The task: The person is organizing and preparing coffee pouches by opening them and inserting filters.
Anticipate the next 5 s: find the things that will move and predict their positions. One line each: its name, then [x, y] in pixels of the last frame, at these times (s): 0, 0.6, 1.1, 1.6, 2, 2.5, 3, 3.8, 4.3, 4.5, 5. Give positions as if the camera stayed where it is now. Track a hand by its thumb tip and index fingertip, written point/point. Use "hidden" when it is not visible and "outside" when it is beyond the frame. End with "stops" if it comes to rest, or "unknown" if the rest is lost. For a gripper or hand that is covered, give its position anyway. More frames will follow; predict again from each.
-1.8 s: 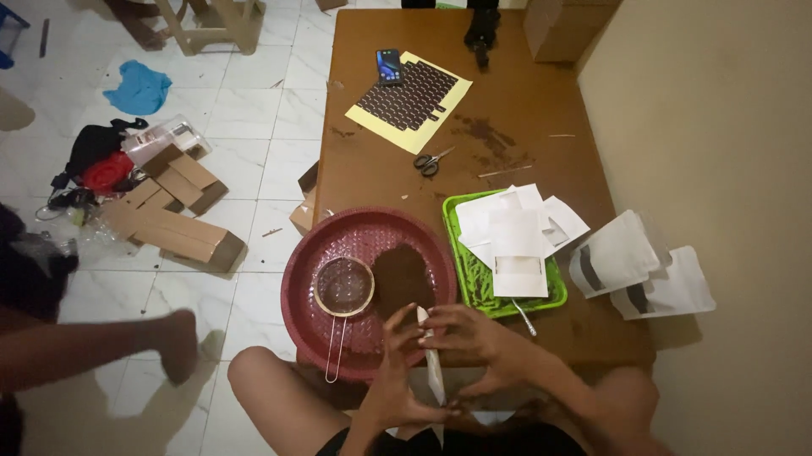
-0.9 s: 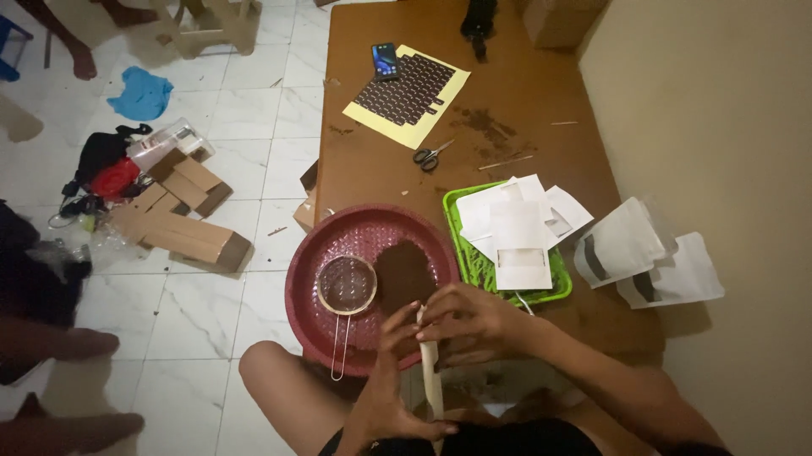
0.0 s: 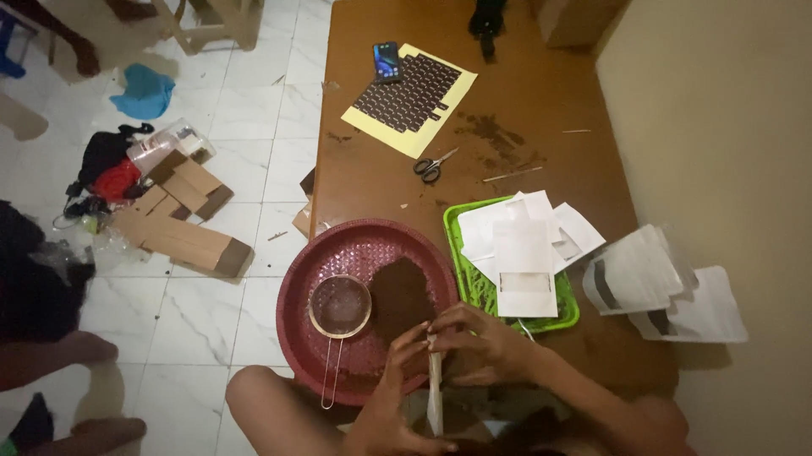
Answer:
white paper pouch with window: [435, 390] [427, 360] [430, 410] outside outside outside [421, 429] [419, 422] [371, 380] [407, 339] [435, 315]
left hand: [454, 453]/[429, 338] [449, 386]/[421, 306] [433, 448]/[440, 424] outside outside outside outside/[410, 390] outside/[401, 397] [399, 404]/[350, 357] [439, 370]/[385, 331] [417, 353]/[381, 310]
right hand: [453, 382]/[433, 351] [442, 339]/[434, 331] [456, 398]/[452, 391] outside outside outside [467, 436]/[427, 424] [454, 448]/[449, 426] [422, 432]/[414, 357] [430, 427]/[435, 368] [472, 348]/[480, 328]

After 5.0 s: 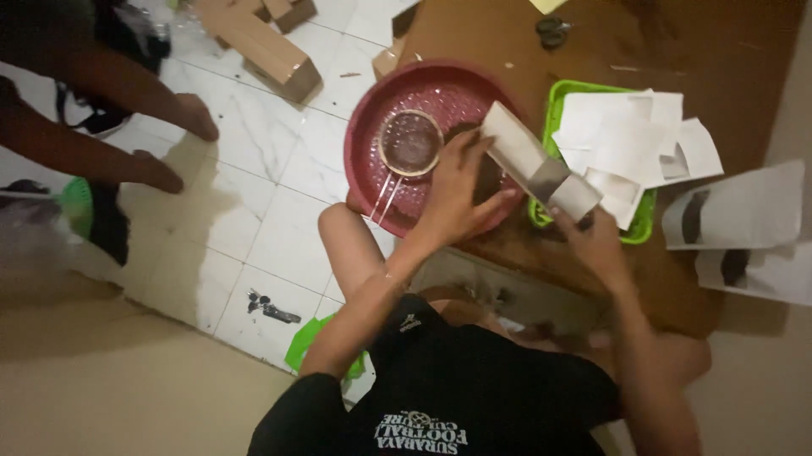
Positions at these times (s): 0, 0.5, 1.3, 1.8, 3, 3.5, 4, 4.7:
white paper pouch with window: [539, 165] [525, 129] [501, 97] [499, 108] [487, 120] [485, 130] [477, 131] [489, 136]
left hand: [518, 191]/[495, 135] [495, 123]/[506, 102] [467, 92]/[469, 81] [470, 103]/[477, 94] [459, 125]/[461, 115] [461, 115]/[457, 129] [450, 122]/[453, 121] [458, 130]/[461, 123]
right hand: [556, 212]/[568, 197] [550, 151]/[562, 143] [545, 100]/[542, 99] [551, 101]/[545, 94] [533, 105]/[537, 99] [532, 119]/[538, 105] stops

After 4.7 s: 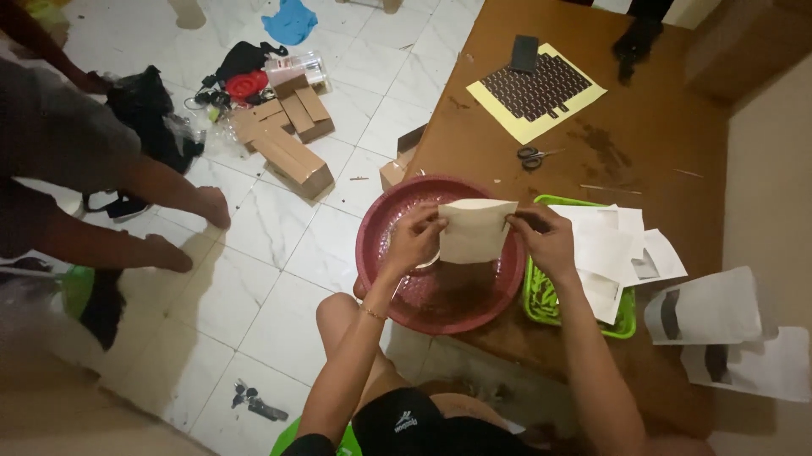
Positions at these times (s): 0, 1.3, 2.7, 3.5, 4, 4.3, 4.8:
left hand: [448, 223]/[450, 218] [449, 215]/[447, 215] [441, 205]/[440, 206] [444, 213]/[441, 215] [447, 213]/[443, 213] [448, 217]/[447, 217] [437, 217]/[441, 205]
right hand: [509, 220]/[513, 212] [520, 219]/[521, 216] [492, 233]/[502, 229] [492, 244]/[502, 232] [508, 226]/[516, 222] [504, 224]/[509, 221] [512, 223]/[516, 216]

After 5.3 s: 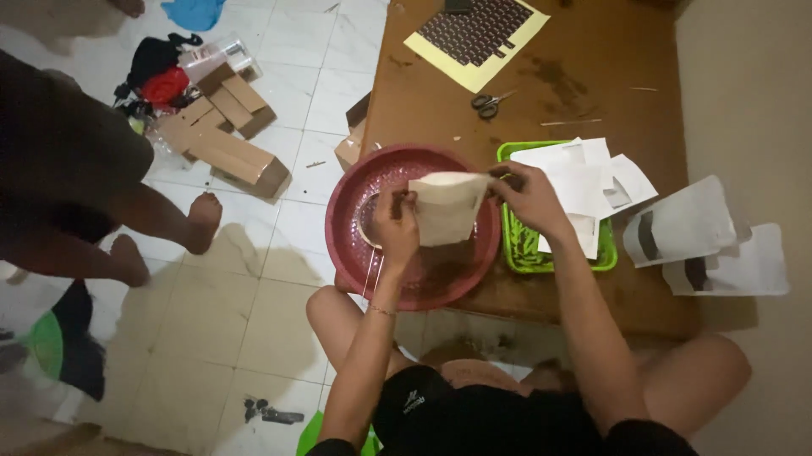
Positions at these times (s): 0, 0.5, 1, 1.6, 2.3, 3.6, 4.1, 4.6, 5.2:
white paper pouch with window: [448, 208] [464, 209] [486, 207] [472, 209] [466, 213] [503, 204] [539, 206] [496, 215] [493, 215]
left hand: [414, 192]/[414, 194] [428, 196]/[433, 197] [455, 202]/[473, 195] [439, 201]/[449, 205] [429, 191]/[443, 201] [442, 211]/[437, 192] [438, 230]/[426, 212] [481, 242]/[478, 243] [450, 217]/[457, 204]
right hand: [494, 186]/[488, 173] [493, 202]/[492, 199] [511, 205]/[509, 207] [501, 209]/[510, 196] [500, 201]/[502, 198] [551, 209]/[552, 206] [574, 237]/[568, 238] [539, 248]/[539, 246] [521, 222]/[526, 215]

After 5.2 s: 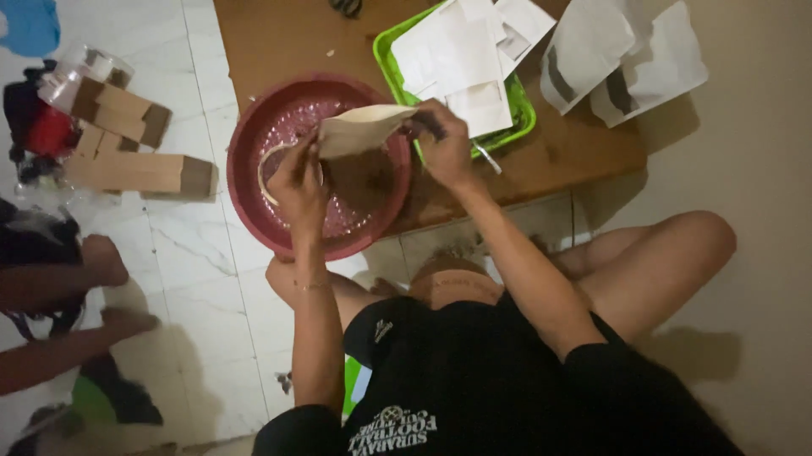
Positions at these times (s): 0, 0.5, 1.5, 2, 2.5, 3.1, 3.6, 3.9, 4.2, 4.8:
white paper pouch with window: [363, 129] [425, 55] [469, 83] stops
white paper pouch with window: [587, 51] [587, 51] [587, 51] [600, 65] [599, 81] [494, 245] [407, 399] [395, 432] [399, 441] [411, 398]
left hand: [323, 150]/[322, 132] [345, 170]/[327, 156] [580, 110]/[591, 29] [588, 94]/[613, 49] [598, 80]/[606, 76] [496, 233]/[509, 219] [433, 396]/[445, 398] [431, 448]/[428, 453] outside [415, 428]/[419, 421]
right hand: [404, 123]/[402, 114] [480, 91]/[482, 91] [536, 258]/[533, 238] [560, 236]/[550, 226] [567, 234]/[565, 225] [538, 225]/[518, 222] [475, 384]/[462, 383] [493, 428]/[471, 425] [485, 407]/[466, 416] [504, 374]/[474, 374]

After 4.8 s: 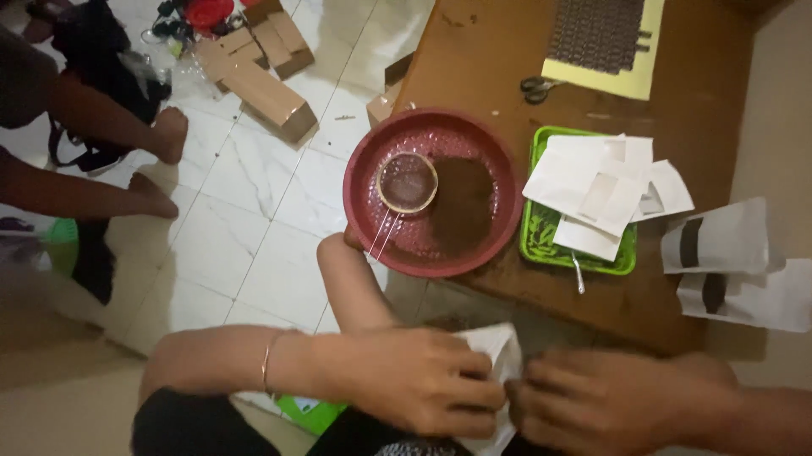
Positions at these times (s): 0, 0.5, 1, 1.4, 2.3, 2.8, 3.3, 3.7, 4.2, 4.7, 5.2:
white paper pouch with window: [492, 380] [492, 271] [487, 229] [499, 224] [521, 178] [494, 157] [471, 143] [464, 144] [471, 142] [471, 143] [469, 158]
left hand: [471, 411]/[480, 406] [473, 273]/[481, 266] [459, 243]/[475, 228] [457, 253]/[463, 226] [498, 163]/[494, 131] [463, 135]/[464, 123] [445, 129]/[445, 121] [444, 134]/[444, 125] [444, 137]/[444, 129] [444, 143]/[445, 130] [444, 148]/[446, 145]
right hand: [548, 421]/[522, 405] [517, 311]/[524, 242] [546, 249]/[515, 232] [566, 243]/[535, 216] [519, 185]/[519, 176] [525, 159]/[527, 152] [508, 139]/[511, 135] [499, 137]/[498, 135] [500, 144]/[501, 135] [503, 152]/[502, 147] [506, 159]/[509, 156]

